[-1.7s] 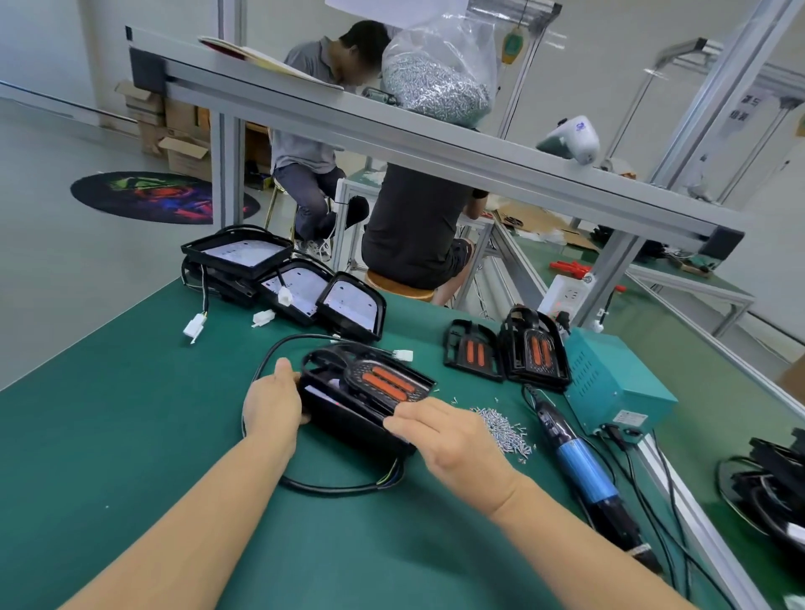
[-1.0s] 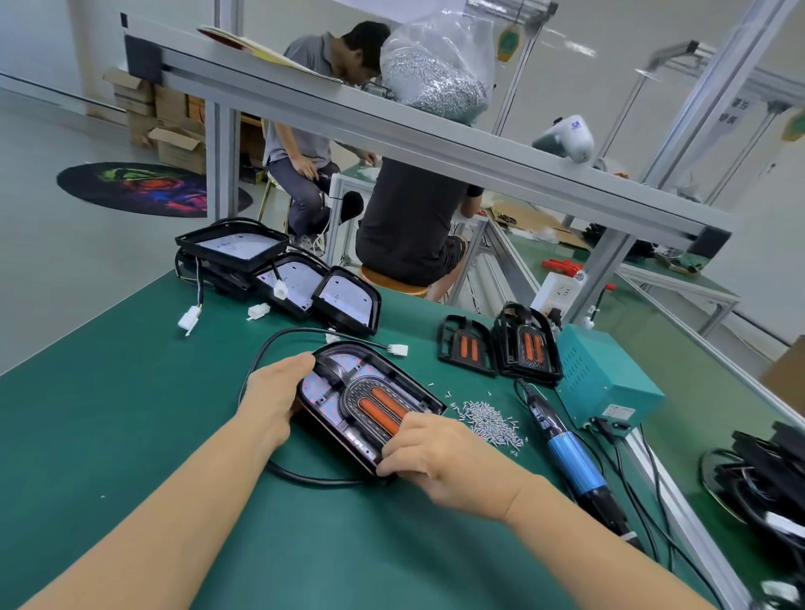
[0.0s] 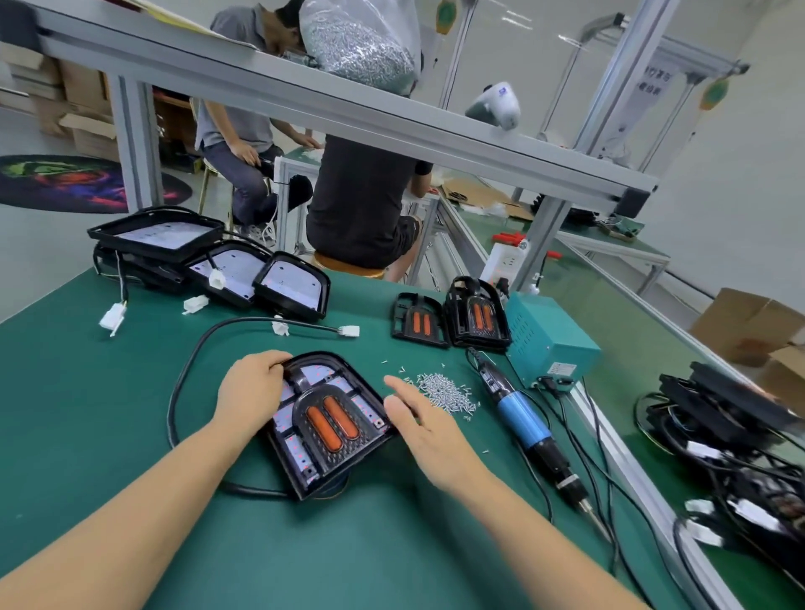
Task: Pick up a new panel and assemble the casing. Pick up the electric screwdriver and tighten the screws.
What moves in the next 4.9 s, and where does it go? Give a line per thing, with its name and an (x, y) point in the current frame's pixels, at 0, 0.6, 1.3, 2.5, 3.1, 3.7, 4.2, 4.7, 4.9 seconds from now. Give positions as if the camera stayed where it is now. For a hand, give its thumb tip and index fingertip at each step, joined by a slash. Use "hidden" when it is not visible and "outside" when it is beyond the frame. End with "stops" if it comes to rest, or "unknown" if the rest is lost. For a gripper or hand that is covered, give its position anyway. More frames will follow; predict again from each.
blue and black electric screwdriver: (522, 420) (521, 414) (522, 416) (542, 404) (541, 313) (506, 285) (502, 290) (502, 309) (477, 303)
small silver screw: hidden hidden hidden hidden hidden (348, 346) (349, 351) (348, 346) (332, 342)
left hand: (271, 365)/(287, 356) (357, 329)/(369, 321) (490, 447)/(487, 445) (419, 355)/(419, 347) (365, 360)/(371, 354) (344, 359)/(354, 353) (344, 361)/(356, 355) (344, 354)/(349, 348) (328, 351)/(335, 343)
right hand: (383, 401)/(383, 376) (507, 423)/(527, 421) (508, 421)/(529, 410) (519, 414)/(532, 412) (517, 275)/(530, 276) (488, 251)/(515, 241) (481, 258)/(509, 245) (484, 275)/(508, 269) (452, 278)/(483, 256)

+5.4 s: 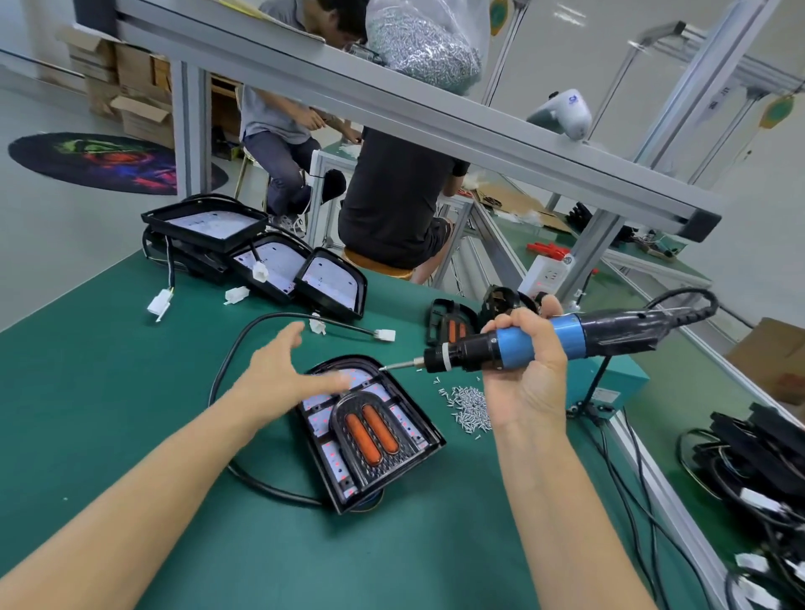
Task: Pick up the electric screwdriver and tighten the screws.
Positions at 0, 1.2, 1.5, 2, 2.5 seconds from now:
black casing with cable: (366, 433) (384, 429) stops
black panel with orange strips: (370, 431) (390, 435) (394, 435) (389, 434) (387, 433)
blue and black electric screwdriver: (541, 342) (488, 325) (475, 323) (465, 320) (454, 321)
small silver screw: (384, 369) (365, 382) (364, 387) (355, 391) (352, 392)
left hand: (360, 379)/(307, 323) (383, 405)/(333, 332) (385, 404)/(339, 333) (376, 408)/(331, 346) (374, 409)/(329, 347)
right hand: (506, 311)/(540, 296) (455, 308)/(484, 280) (438, 307)/(467, 278) (429, 308)/(462, 290) (416, 315)/(449, 299)

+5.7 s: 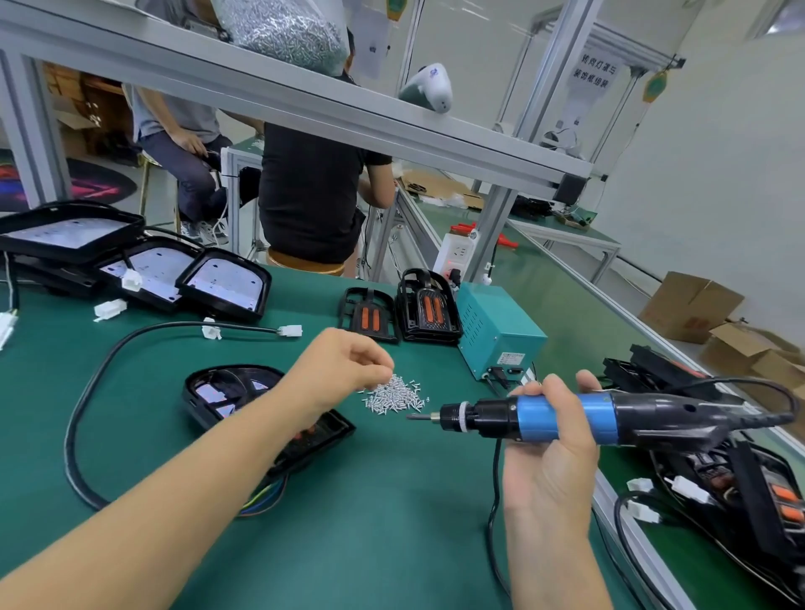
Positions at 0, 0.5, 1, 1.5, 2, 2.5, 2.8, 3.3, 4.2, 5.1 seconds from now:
black casing with cable: (270, 421) (270, 421) (270, 421) (259, 436) (270, 433) (270, 431) (270, 431) (270, 431) (264, 425) (264, 428)
black panel with orange strips: (306, 436) (306, 436) (306, 436) (286, 442) (294, 432) (278, 422) (278, 422) (278, 422) (286, 420) (293, 423)
blue and black electric screwdriver: (566, 418) (501, 368) (488, 361) (439, 369) (422, 362) (466, 359) (476, 341) (443, 329) (356, 317) (310, 330)
small silver screw: hidden (310, 384) (315, 390) (313, 424) (316, 422) hidden hidden hidden hidden hidden
small silver screw: hidden hidden hidden hidden hidden hidden (292, 372) (264, 368) (201, 373) (189, 396)
left hand: (389, 378)/(393, 375) (302, 393)/(313, 385) (292, 384)/(302, 390) (286, 415)/(293, 426) (299, 401)/(303, 413) (289, 391)/(297, 384) (280, 380)/(286, 373) (255, 379)/(270, 368) (184, 366)/(190, 367) (192, 378)/(196, 382)
right hand: (539, 378)/(578, 370) (468, 327)/(507, 315) (452, 322)/(488, 307) (404, 348)/(439, 320) (387, 340)/(411, 333) (436, 322)/(470, 313) (453, 303)/(482, 291) (416, 294)/(449, 279) (324, 288)/(353, 272) (280, 309)/(304, 298)

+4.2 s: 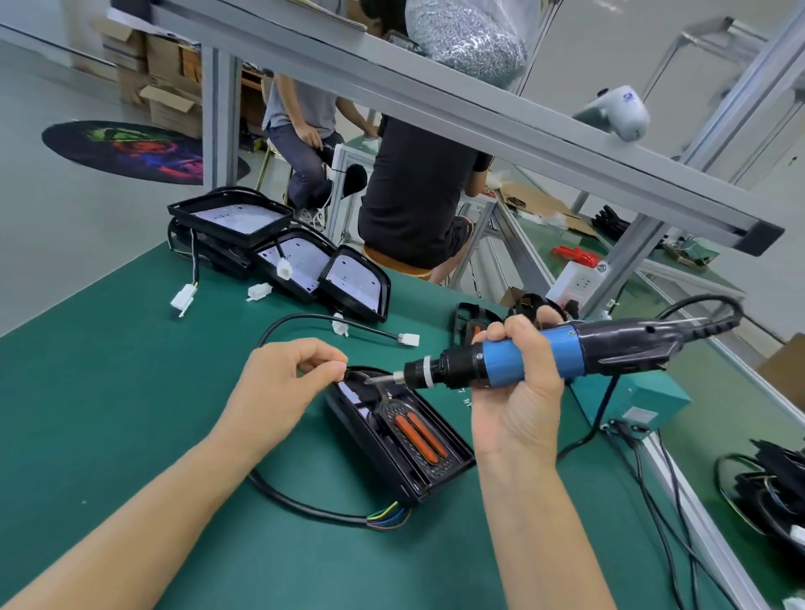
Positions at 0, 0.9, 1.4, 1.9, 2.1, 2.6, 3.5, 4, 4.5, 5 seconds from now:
blue and black electric screwdriver: (532, 356) (478, 358) (612, 407) (686, 475) (716, 486) (794, 496) (712, 436) (585, 438) (573, 440) (575, 440)
small silver screw: (369, 381) (357, 402) hidden hidden hidden hidden hidden hidden hidden hidden
small silver screw: hidden hidden hidden hidden hidden (506, 407) (444, 412) (412, 476) (405, 495) (413, 494)
left hand: (340, 366)/(348, 368) (340, 377)/(345, 382) (385, 369)/(396, 375) (475, 407)/(484, 411) (461, 410)/(474, 418) (502, 409)/(504, 416) (442, 419)/(446, 423) (393, 432)/(395, 442) (392, 435)/(394, 441) (392, 441)/(389, 452)
right hand: (499, 318)/(537, 308) (448, 331)/(479, 326) (585, 362)/(617, 358) (662, 425)/(663, 425) (680, 435)/(730, 443) (766, 442)/(798, 440) (682, 383)/(701, 360) (537, 401)/(576, 375) (525, 406)/(559, 375) (521, 406)/(562, 402)

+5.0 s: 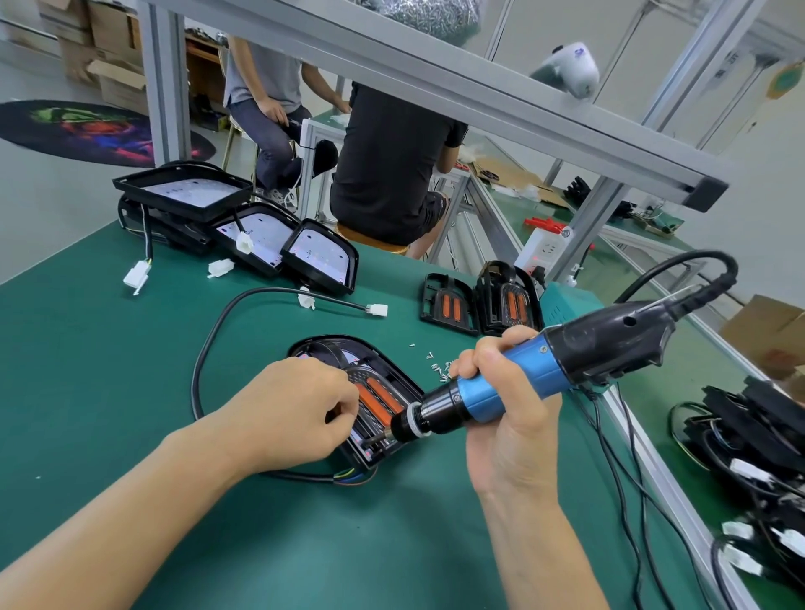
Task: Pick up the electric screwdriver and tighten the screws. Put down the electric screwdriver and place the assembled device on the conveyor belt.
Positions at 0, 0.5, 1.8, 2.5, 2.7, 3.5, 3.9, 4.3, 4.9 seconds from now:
black casing with cable: (362, 399) (368, 396) (367, 398) (367, 398) (367, 398) (351, 393) (395, 347) (424, 304) (416, 283)
black panel with orange strips: (377, 399) (381, 396) (382, 397) (382, 397) (382, 397) (370, 391) (383, 367) (398, 341) (424, 297)
blue and black electric screwdriver: (512, 377) (580, 374) (576, 419) (580, 425) (573, 418) (589, 440) stops
left hand: (355, 402)/(354, 413) (359, 404)/(356, 416) (253, 390)/(240, 363) (263, 379)/(249, 350) (264, 375)/(250, 346) (242, 320)/(260, 310) (295, 304)/(319, 289) (380, 272)/(400, 256) (388, 277)/(409, 262)
right hand: (471, 356)/(507, 347) (565, 327)/(576, 323) (554, 408)/(588, 427) (564, 416)/(587, 427) (548, 400)/(585, 381) (357, 440)/(368, 367) (390, 394)/(404, 374) (403, 344)/(416, 331) (427, 346)/(454, 278)

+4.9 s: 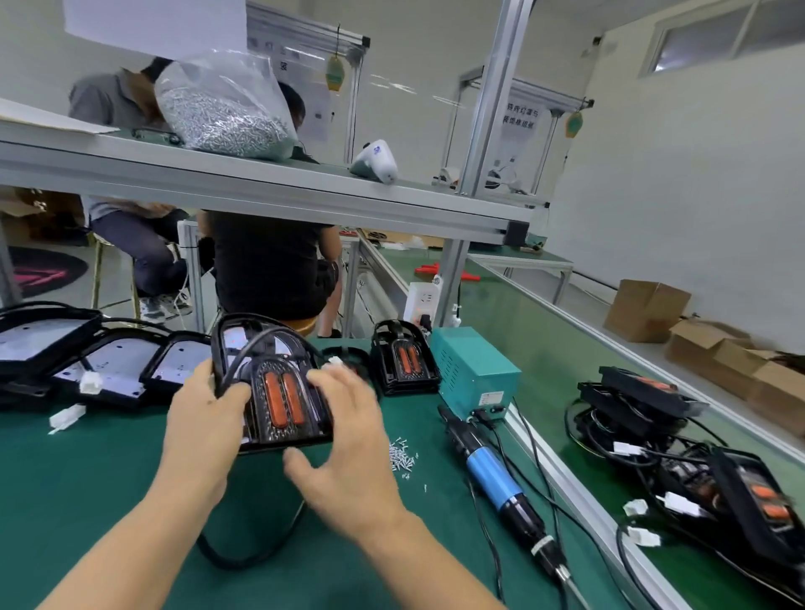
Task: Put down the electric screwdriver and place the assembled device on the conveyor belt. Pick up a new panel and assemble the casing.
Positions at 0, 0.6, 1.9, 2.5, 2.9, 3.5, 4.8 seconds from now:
black casing with cable: (270, 384) (374, 342) (792, 447) (767, 463) (763, 468) (730, 477) (730, 477)
black panel with orange strips: (279, 396) (373, 357) (788, 441) (767, 453) hidden hidden hidden
left hand: (244, 384)/(259, 365) (341, 337)/(369, 302) (691, 443)/(671, 400) (689, 456)/(671, 419) (693, 456)/(667, 410) (599, 443)/(607, 396) (274, 462)/(270, 401)
right hand: (293, 445)/(306, 368) (391, 367)/(389, 344) (794, 443)/(802, 451) (796, 460)/(802, 479) (777, 442)/(788, 472) (726, 399)/(766, 401) (286, 448)/(309, 415)

